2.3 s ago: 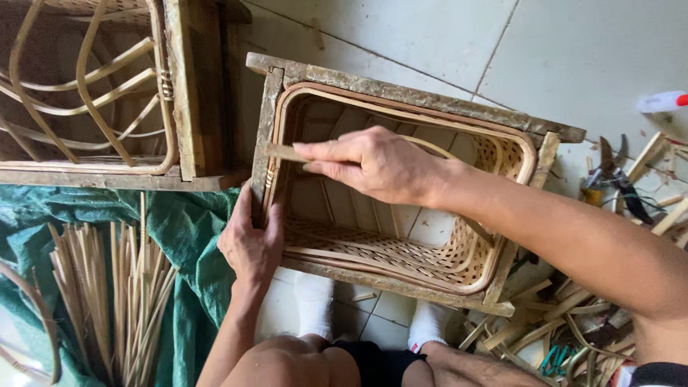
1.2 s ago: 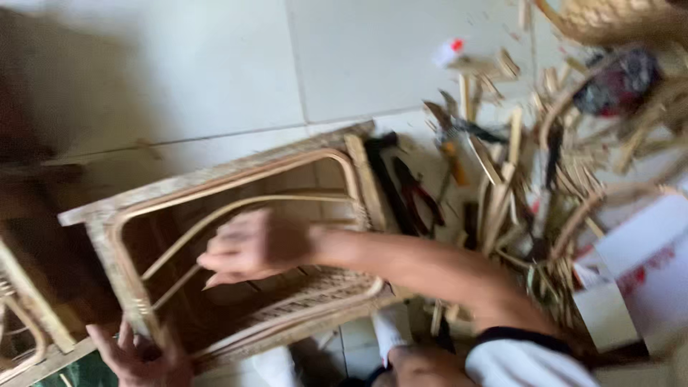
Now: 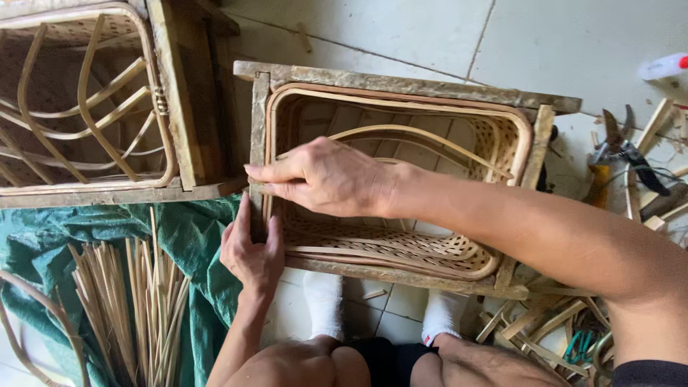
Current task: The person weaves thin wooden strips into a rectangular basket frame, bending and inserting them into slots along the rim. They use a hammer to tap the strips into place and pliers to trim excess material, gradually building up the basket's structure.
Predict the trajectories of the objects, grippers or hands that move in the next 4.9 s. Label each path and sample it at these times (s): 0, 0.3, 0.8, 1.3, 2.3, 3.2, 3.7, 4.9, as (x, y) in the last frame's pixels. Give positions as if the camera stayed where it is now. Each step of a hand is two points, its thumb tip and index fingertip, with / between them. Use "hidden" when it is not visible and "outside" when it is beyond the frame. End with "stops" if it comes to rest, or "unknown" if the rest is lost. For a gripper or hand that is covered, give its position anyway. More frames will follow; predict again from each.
woven basket in wooden frame: (396, 183) (398, 179) (413, 186) (337, 186) (386, 186) (388, 195) (384, 194) (362, 183)
long bamboo strip: (371, 193) (370, 192) (375, 185) (354, 193) (390, 194) stops
left hand: (275, 217)/(243, 192) (273, 219)/(243, 194) (270, 224)/(269, 205) (252, 227)/(234, 205) (390, 283)/(403, 254) (395, 285)/(399, 256) (454, 130)/(419, 93) (320, 269)/(349, 244)
right hand: (266, 193)/(242, 171) (273, 194)/(256, 177) (297, 216)/(285, 208) (283, 207)/(289, 198) unknown

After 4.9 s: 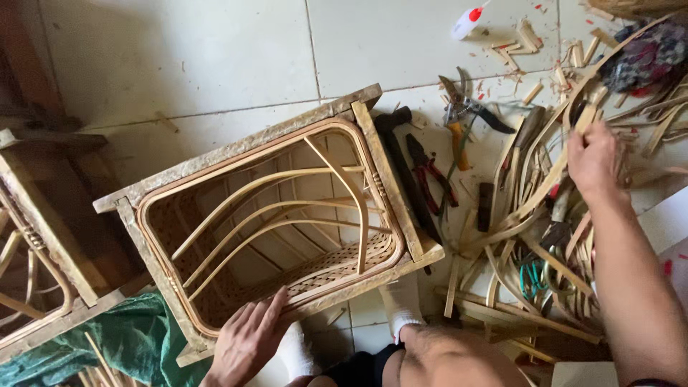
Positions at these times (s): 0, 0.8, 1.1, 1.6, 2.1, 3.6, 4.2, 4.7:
woven basket in wooden frame: (271, 226) (290, 219) (292, 216) (290, 216) (304, 227) (267, 232) (263, 231) (286, 208)
short bamboo strip: (586, 118) (528, 204) (314, 216) (309, 215) (316, 225) (293, 219) stops
short bamboo strip: hidden hidden hidden hidden hidden hidden (574, 206) (260, 231)
left hand: (264, 322)/(277, 287) (308, 327)/(302, 293) (307, 322)/(301, 292) (308, 324)/(300, 295) (275, 165)/(245, 132) (265, 339)/(262, 304) (270, 338)/(260, 305) (282, 325)/(268, 313)
right hand: (573, 132)/(579, 135) (484, 145)/(490, 128) (317, 160)/(309, 131) (303, 165)/(294, 139) (290, 183)/(285, 160) (510, 162)/(512, 165) (554, 121)/(553, 109) (241, 178)/(232, 153)

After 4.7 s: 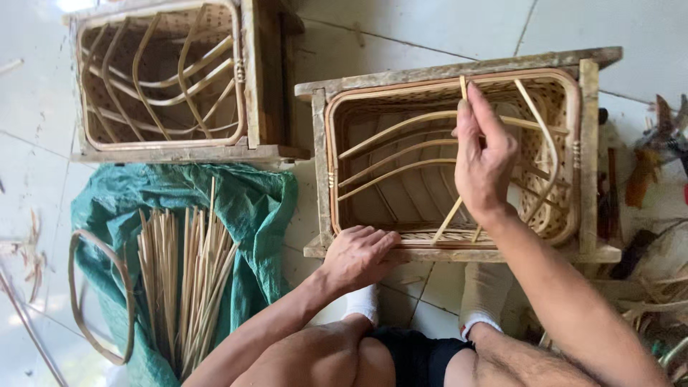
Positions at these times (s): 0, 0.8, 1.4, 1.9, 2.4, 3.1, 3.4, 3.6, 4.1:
woven basket in wooden frame: (451, 161) (457, 175) (427, 168) (432, 172) (449, 164) (432, 163) (432, 165) (430, 158) (432, 166)
hammer: (602, 118) (602, 118) (602, 118) (582, 134) (679, 271) (617, 283) (584, 277) (637, 278) (674, 183)
short bamboo strip: (469, 161) (456, 176) (443, 166) stops
left hand: (401, 259)/(396, 243) (432, 118)/(456, 83) (366, 154)/(393, 127) (370, 269)/(400, 249) (369, 265)/(402, 244) (367, 264)/(401, 243) (367, 262)/(401, 241) (366, 262)/(401, 239) (371, 267)/(388, 237)
right hand: (467, 108)/(473, 82) (443, 130)/(445, 112) (624, 145)/(621, 124) (607, 161)/(598, 155) (639, 220)/(647, 198) (596, 295)/(595, 278) (578, 292)/(579, 282) (625, 299)/(618, 286) (653, 190)/(642, 210)

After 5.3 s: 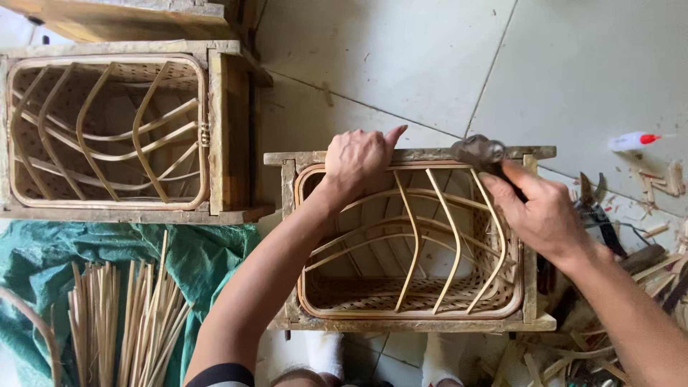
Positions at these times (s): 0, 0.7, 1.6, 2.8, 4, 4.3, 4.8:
woven basket in wooden frame: (409, 239) (412, 243) (412, 241) (430, 224) (420, 230) (423, 230) (401, 226)
hammer: (500, 174) (544, 173) (444, 164) (302, 230) (452, 360) (464, 360) (566, 350)
left hand: (401, 132)/(372, 168) (366, 172)/(361, 155) (336, 329)/(335, 306) (281, 279)/(289, 262) (316, 330)/(306, 302) (346, 322)/(347, 298) (334, 328)/(367, 308)
right hand: (491, 188)/(484, 176) (534, 184)/(525, 175) (437, 173)/(434, 167) (318, 246)/(310, 218) (464, 368)/(449, 333) (471, 371)/(462, 333) (548, 358)/(550, 343)

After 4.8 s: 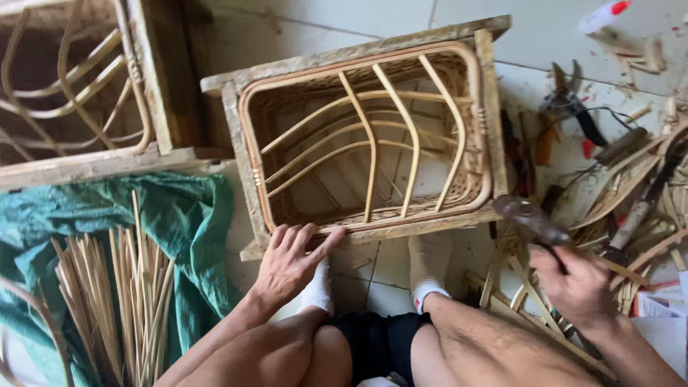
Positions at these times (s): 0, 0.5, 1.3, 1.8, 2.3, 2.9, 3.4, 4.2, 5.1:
woven basket in wooden frame: (365, 142) (349, 147) (343, 134) (351, 141) (357, 138) (357, 134) (389, 133) stops
hammer: (543, 236) (535, 258) (505, 271) stops
short bamboo strip: hidden hidden hidden hidden hidden hidden (523, 238) (361, 138) (358, 162)
curved bamboo strip: hidden hidden hidden (571, 251) (654, 202) hidden hidden hidden hidden
left hand: (315, 256)/(341, 228) (310, 249)/(314, 219) (305, 244)/(300, 217) (311, 244)/(309, 218) (328, 241)/(326, 215) (320, 242)/(313, 214) (332, 250)/(323, 220) (324, 250)/(323, 224) (303, 102)/(324, 70)
right hand: (527, 251)/(528, 236) (517, 263)/(519, 258) (563, 254)/(577, 243) (542, 256)/(541, 246) outside (556, 246)/(557, 249) (495, 124)/(508, 83) (344, 93)/(345, 67) (330, 110)/(326, 96)

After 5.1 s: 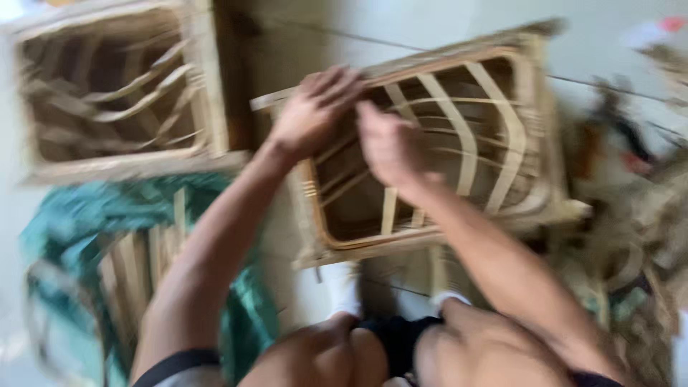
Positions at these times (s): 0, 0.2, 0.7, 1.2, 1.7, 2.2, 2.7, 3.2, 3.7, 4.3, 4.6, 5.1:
woven basket in wooden frame: (419, 145) (413, 153) (396, 128) (405, 136) (418, 138) (412, 142) (426, 136) (418, 133) (423, 134) (431, 139) (452, 72) (418, 67)
short bamboo strip: (389, 172) (383, 171) (385, 150) stops
short bamboo strip: hidden hidden (565, 223) (651, 218) (402, 154) (360, 162) (370, 171) (363, 166) (372, 145) stops
left hand: (335, 112)/(358, 82) (332, 105)/(362, 82) (347, 251)/(356, 221) (348, 253)/(343, 219) (347, 255)/(342, 233) (338, 250)/(338, 222) (314, 102)/(334, 75) (309, 96)/(327, 72) (310, 164)/(274, 124) (329, 182)/(300, 143) (330, 55)/outside (375, 149)/(344, 115)
right hand: (364, 121)/(360, 107) (361, 114)/(365, 137) (583, 219)/(581, 218) (525, 298)/(523, 278) (375, 107)/(371, 75) (334, 97)/(335, 69) (338, 111)/(337, 87) (342, 106)/(342, 95) (528, 70)/(528, 62) (575, 195)/(576, 177) (534, 211)/(529, 187) (554, 113)/(561, 112)

